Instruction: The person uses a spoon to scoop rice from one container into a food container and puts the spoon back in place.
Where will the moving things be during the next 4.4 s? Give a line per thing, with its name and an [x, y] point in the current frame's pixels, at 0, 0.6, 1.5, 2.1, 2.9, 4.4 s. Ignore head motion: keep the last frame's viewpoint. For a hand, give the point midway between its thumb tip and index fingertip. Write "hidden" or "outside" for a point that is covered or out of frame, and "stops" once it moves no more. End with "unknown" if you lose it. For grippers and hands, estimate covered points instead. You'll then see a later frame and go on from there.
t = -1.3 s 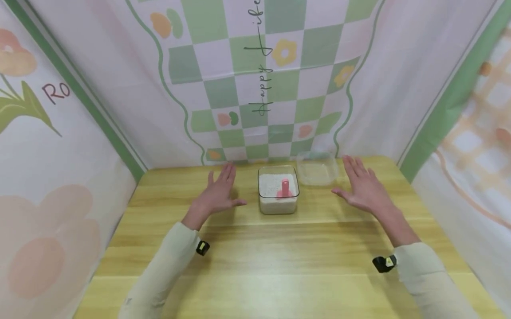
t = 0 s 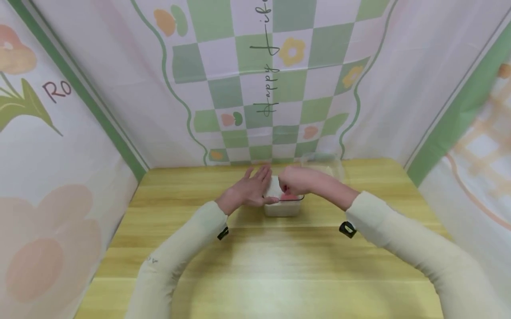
pink plastic scoop: [287, 193] [288, 177] [291, 185] [292, 187] [298, 181] [329, 164]
right hand: [297, 193] [302, 173] [313, 185] [317, 190] [324, 187] [354, 174]

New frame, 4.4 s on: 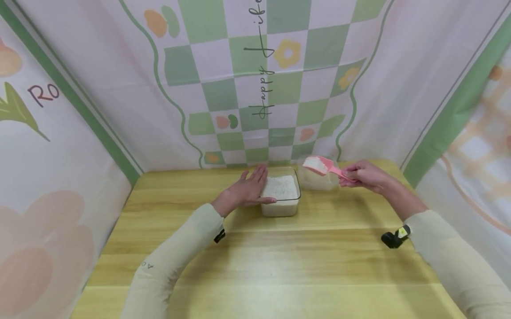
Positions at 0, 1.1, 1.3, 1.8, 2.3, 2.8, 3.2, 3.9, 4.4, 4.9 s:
pink plastic scoop: [326, 167] [330, 169] [331, 169] [333, 169] [333, 169] [332, 170] [330, 168] [318, 168] [294, 178] [283, 181]
right hand: [351, 176] [352, 175] [353, 175] [355, 176] [356, 176] [357, 177] [359, 176] [346, 178] [325, 182] [312, 183]

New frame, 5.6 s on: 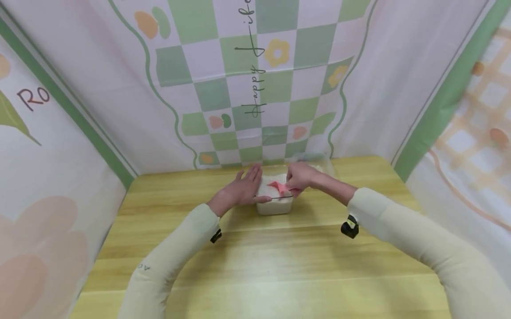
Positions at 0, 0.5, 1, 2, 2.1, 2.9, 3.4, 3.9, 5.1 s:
pink plastic scoop: [281, 188] [280, 187] [284, 184] [291, 178] [292, 177] [307, 172] [319, 167] [327, 164] [331, 162]
right hand: [303, 188] [302, 188] [307, 188] [316, 184] [318, 183] [331, 179] [342, 174] [352, 171] [352, 167]

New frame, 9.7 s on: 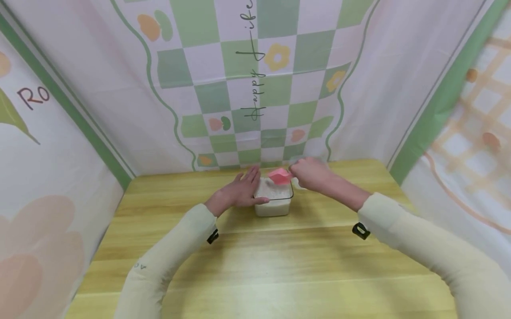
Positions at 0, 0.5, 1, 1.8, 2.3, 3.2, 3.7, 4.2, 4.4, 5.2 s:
pink plastic scoop: [282, 176] [273, 183] [274, 189] [282, 186] [285, 183] [297, 177] [310, 173] [319, 171] [319, 170] [323, 171]
right hand: [310, 177] [296, 181] [295, 190] [305, 187] [309, 186] [324, 181] [335, 179] [343, 176] stops

